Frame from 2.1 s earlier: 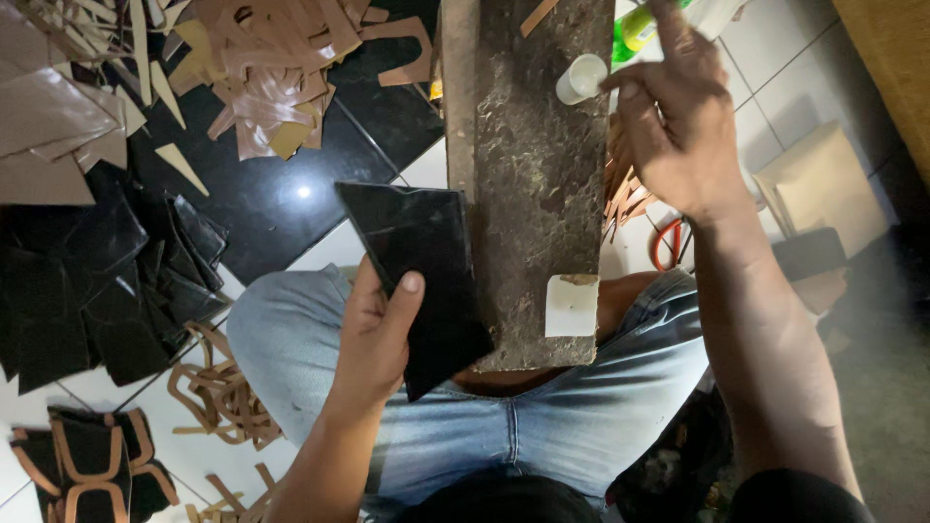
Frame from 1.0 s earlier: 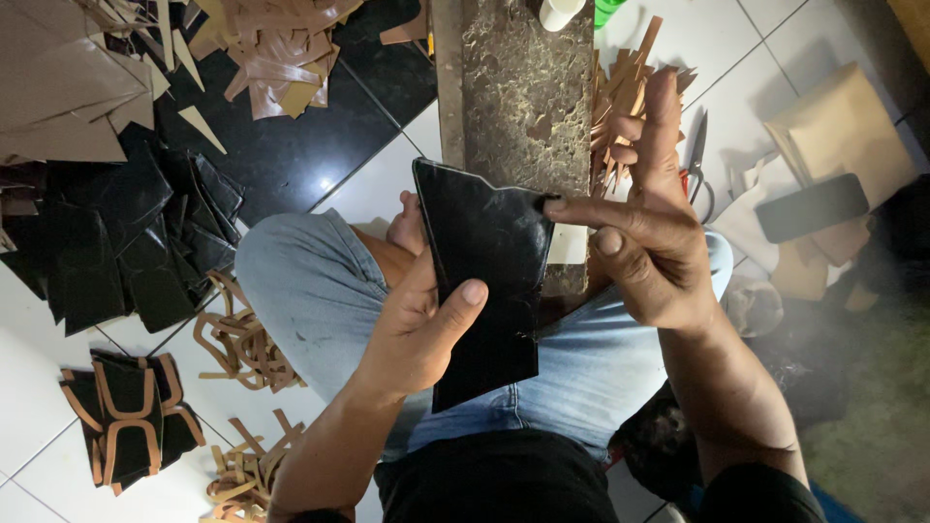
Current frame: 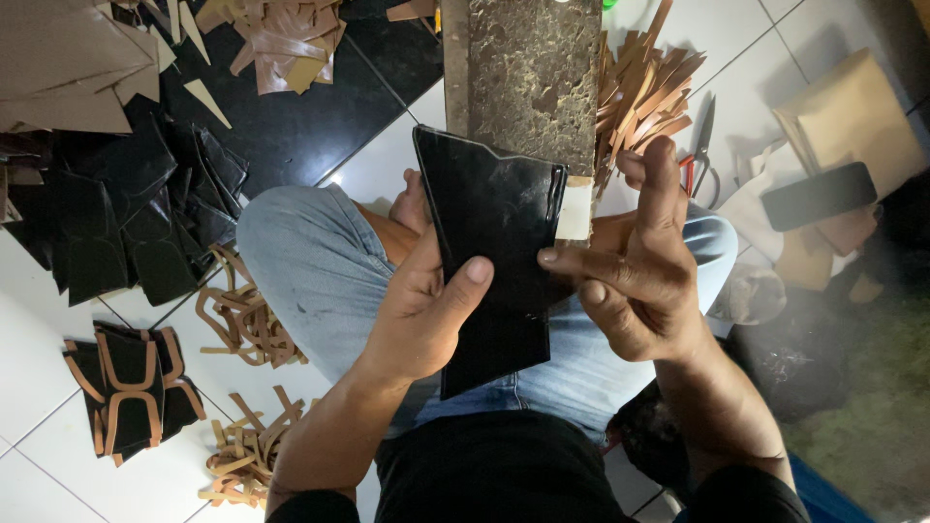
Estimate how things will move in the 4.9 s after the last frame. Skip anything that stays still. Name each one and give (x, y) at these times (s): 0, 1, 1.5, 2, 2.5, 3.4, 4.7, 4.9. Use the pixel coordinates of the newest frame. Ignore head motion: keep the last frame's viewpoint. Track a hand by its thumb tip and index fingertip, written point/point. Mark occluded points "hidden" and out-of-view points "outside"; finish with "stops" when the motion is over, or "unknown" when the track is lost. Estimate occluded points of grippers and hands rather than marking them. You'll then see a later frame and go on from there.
black leather panel: (494, 240) (496, 243) (501, 241) (498, 240) (488, 231) (471, 222) (444, 220) (445, 212)
left hand: (482, 266)/(501, 211) (464, 255)/(498, 204) (469, 251)/(491, 193) (461, 250)/(480, 198) (449, 232)/(467, 184) (417, 205)/(462, 165) (444, 280)/(435, 211) (444, 274)/(434, 195)
right hand: (591, 281)/(555, 255) (605, 297)/(568, 270) (565, 301)/(539, 272) (576, 306)/(552, 275) (573, 312)/(552, 290) (570, 339)/(552, 315) (580, 14)/outside (575, 6)/outside

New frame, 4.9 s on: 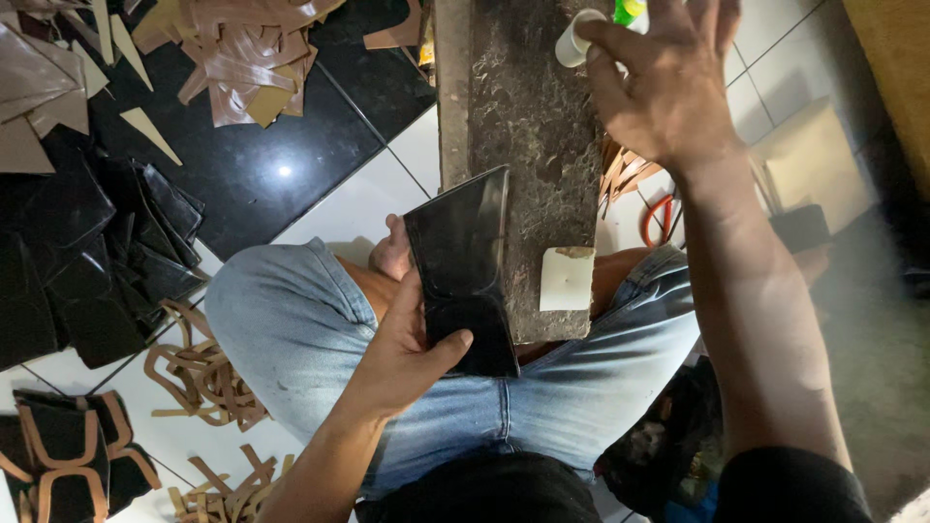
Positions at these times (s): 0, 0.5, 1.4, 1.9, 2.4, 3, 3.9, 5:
black leather panel: (465, 272) (471, 264) (511, 297) (519, 289) (531, 287) (536, 280) (534, 281) (502, 269)
left hand: (467, 339)/(451, 253) (476, 328)/(458, 238) (505, 374)/(500, 282) (515, 374)/(506, 279) (527, 376)/(518, 272) (533, 374)/(527, 270) (532, 367)/(519, 259) (507, 336)/(457, 240)
right hand: (608, 63)/(591, 39) (633, 60)/(613, 47) (637, 257)/(593, 229) (616, 301)/(582, 273) (601, 337)/(572, 307) (572, 350)/(549, 323) (589, 338)/(569, 318) (590, 381)/(573, 357)

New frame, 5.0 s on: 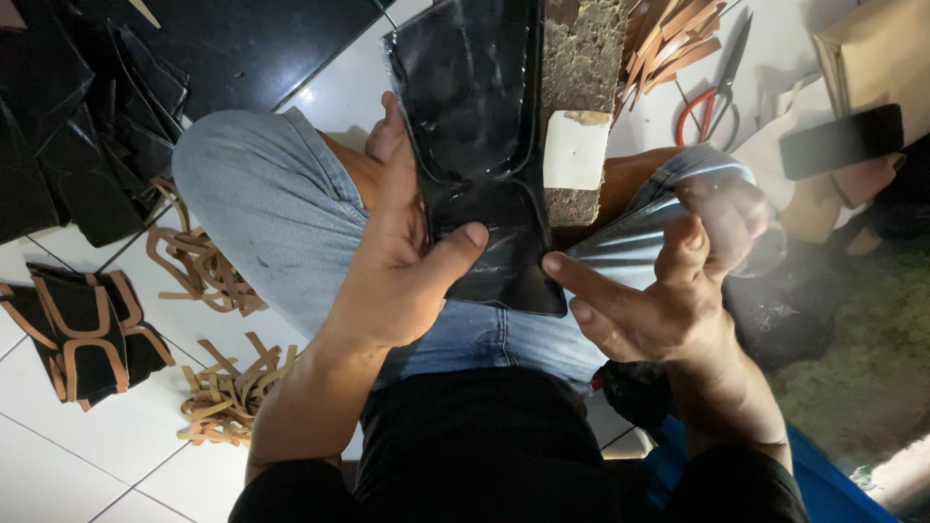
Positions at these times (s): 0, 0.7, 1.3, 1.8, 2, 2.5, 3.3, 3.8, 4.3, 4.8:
black leather panel: (480, 155) (456, 149) (422, 142) (524, 129) (554, 64) stops
left hand: (479, 233)/(424, 112) (461, 213)/(423, 100) (444, 199)/(390, 106) (517, 211)/(477, 116) (512, 190)/(449, 107) (137, 297)/(93, 284) (232, 299)/(205, 296) (234, 302)/(205, 306) (274, 395)/(266, 391) (276, 381)/(273, 379)
right hand: (572, 292)/(556, 266) (574, 312)/(564, 279) (574, 299)/(593, 249) (626, 235)/(669, 179) (633, 216)/(659, 160) (591, 193)/(584, 169) (630, 163)/(636, 146) (635, 169)/(664, 114) (668, 188)/(685, 135) (666, 176)/(684, 133)

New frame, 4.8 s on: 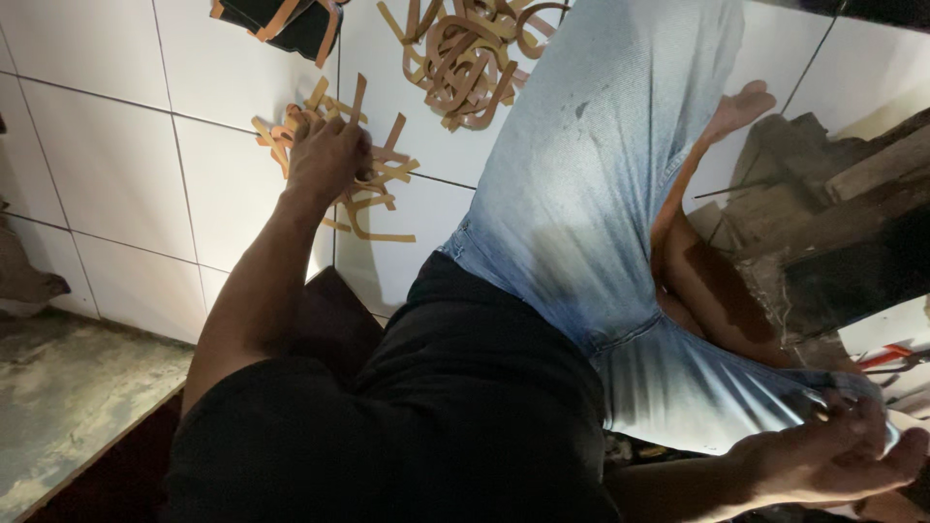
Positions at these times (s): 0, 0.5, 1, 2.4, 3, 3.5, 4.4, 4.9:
tan U-shaped leather strip: hidden hidden hidden (364, 143) (417, 174) (736, 316) (645, 182) (645, 182)
tan U-shaped leather strip: (349, 126) (340, 112) (372, 78) (363, 130) stops
left hand: (363, 146)/(361, 141) (358, 116)/(350, 110) (377, 86)/(368, 78) (383, 181)/(385, 155) (409, 117)/(430, 116) (832, 349)/(832, 364) (607, 155)/(627, 85) (392, 238)/(399, 217)
right hand: (864, 429)/(913, 424) (869, 424)/(910, 414) (908, 465)/outside (878, 440)/(882, 420) (874, 449)/(904, 444) (790, 391)/(920, 408) (685, 224)/(809, 199) (695, 265)/(770, 238)

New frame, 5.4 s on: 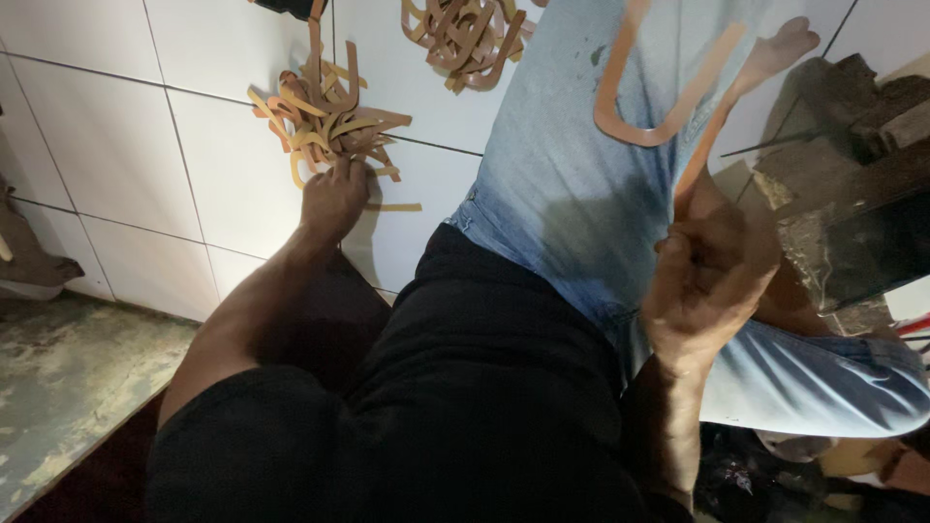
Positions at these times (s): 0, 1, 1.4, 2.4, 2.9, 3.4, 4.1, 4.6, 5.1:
tan U-shaped leather strip: (636, 137) (636, 137) (636, 137) (686, 176) (660, 103) stops
tan U-shaped leather strip: (346, 164) (792, 334) (660, 240) (501, 17) (676, 58) (656, 79) stops
tan U-shaped leather strip: hidden hidden hidden hidden hidden hidden hidden (298, 127) (476, 158)
left hand: (362, 180)/(358, 166) (765, 367)/(841, 395) (648, 265)/(691, 207) (478, 18)/outside (678, 53)/(670, 76) (660, 21)/outside (337, 174)/(339, 165) (285, 137)/(282, 121) (436, 180)/(479, 146)
right hand: (683, 238)/(759, 209) (793, 370)/outside (677, 293)/(801, 235) (727, 178)/outside (764, 104)/outside (751, 155)/outside (725, 179)/(823, 121) (720, 190)/(817, 129) (700, 212)/(814, 158)

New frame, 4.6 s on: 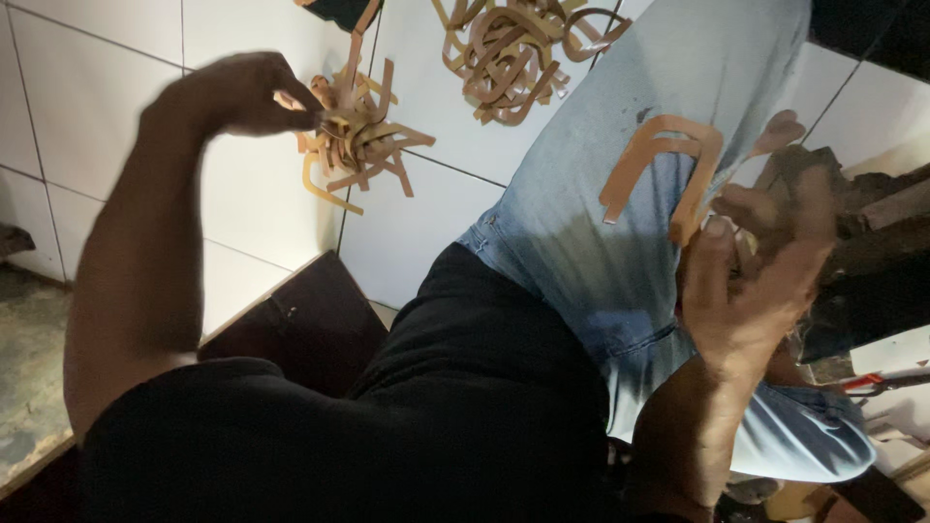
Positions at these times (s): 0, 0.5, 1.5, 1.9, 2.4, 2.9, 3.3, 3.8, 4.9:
tan U-shaped leather strip: (331, 121) (541, 161) (835, 244) outside (907, 375) outside (901, 327) (909, 322) (923, 322)
left hand: (318, 127)/(315, 112) (503, 174)/(546, 151) (860, 256)/(896, 228) outside (895, 376)/(906, 363) (922, 315)/(929, 302) (903, 299)/(902, 286) (892, 307)/(906, 294) (875, 326)/outside
right hand: (725, 226)/(812, 184) (711, 241)/(815, 203) (862, 290)/outside (876, 419)/outside (921, 447)/outside outside (879, 348)/outside (873, 343)/outside (929, 336)/outside

